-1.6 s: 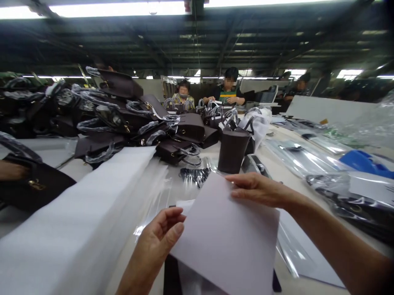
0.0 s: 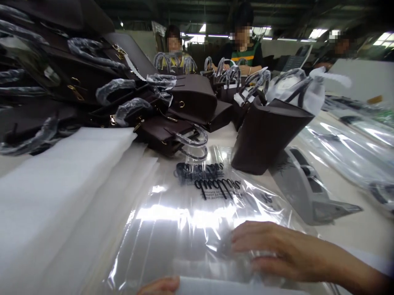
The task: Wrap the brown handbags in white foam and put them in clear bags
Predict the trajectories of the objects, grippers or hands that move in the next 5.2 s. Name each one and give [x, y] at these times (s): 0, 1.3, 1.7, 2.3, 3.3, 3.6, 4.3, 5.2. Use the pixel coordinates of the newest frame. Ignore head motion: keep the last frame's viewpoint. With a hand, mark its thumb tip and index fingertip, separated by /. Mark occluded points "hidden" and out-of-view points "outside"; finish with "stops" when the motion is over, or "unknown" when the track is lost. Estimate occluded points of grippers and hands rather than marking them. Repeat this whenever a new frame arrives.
brown handbag wrapped in white foam: hidden [215, 286] [242, 283] stops
clear plastic bag with black lettering: [209, 225] [214, 224] [211, 226] [238, 225] [232, 209] [239, 209] [244, 212] [229, 215]
right hand: [259, 262]/[242, 254] [221, 205]/[232, 211] [244, 235]/[236, 204] [354, 274]/[347, 275] [272, 233]/[279, 238] [283, 182]/[279, 192] [260, 169]/[248, 163] [252, 221]/[257, 225]

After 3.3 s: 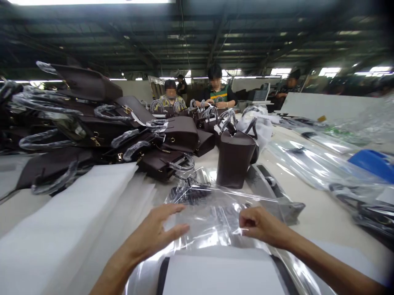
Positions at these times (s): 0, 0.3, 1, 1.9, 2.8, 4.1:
clear plastic bag with black lettering: [215, 220] [220, 218] [222, 220] [213, 224] [211, 221] [203, 227]
left hand: [185, 228]/[185, 208] [206, 245]/[212, 242] [205, 251]/[205, 258] [202, 238]/[198, 235] [196, 222]/[194, 224] [165, 239]/[164, 236]
right hand: [241, 232]/[246, 235] [241, 192]/[243, 200] [227, 184]/[222, 181] [228, 225]/[232, 228] [226, 222]/[232, 219] [226, 235]/[231, 229]

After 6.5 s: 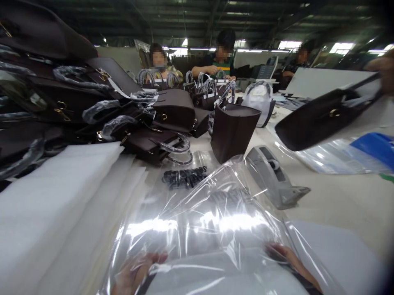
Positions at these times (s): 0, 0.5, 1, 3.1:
brown handbag wrapped in white foam: [219, 275] [220, 276] [222, 279] outside
white card sheet: [219, 287] [217, 294] outside outside

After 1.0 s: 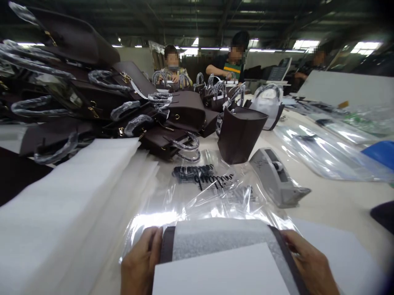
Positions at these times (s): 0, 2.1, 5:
brown handbag wrapped in white foam: [225, 256] [225, 284] hidden
white card sheet: [219, 275] [221, 287] hidden
right hand: [278, 242]/[276, 243] outside/[216, 272] unknown

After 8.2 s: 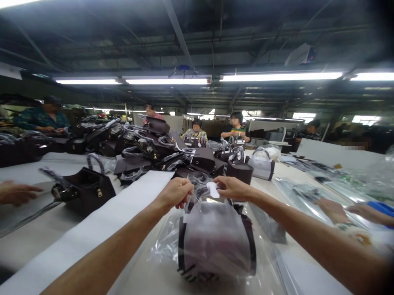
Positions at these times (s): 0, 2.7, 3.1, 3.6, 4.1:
brown handbag wrapped in white foam: [215, 236] [226, 246] [225, 243] [228, 212] [232, 210]
clear plastic bag with black lettering: [214, 234] [228, 247] [228, 236] [230, 202] [233, 201]
left hand: [194, 189]/[192, 195] [209, 201]/[210, 200] [202, 191]/[200, 195] [192, 150]/[191, 155] [189, 152]/[191, 159]
right hand: [217, 193]/[217, 191] [305, 227]/[303, 198] [296, 234]/[292, 232] [307, 153]/[311, 170] [294, 139]/[298, 143]

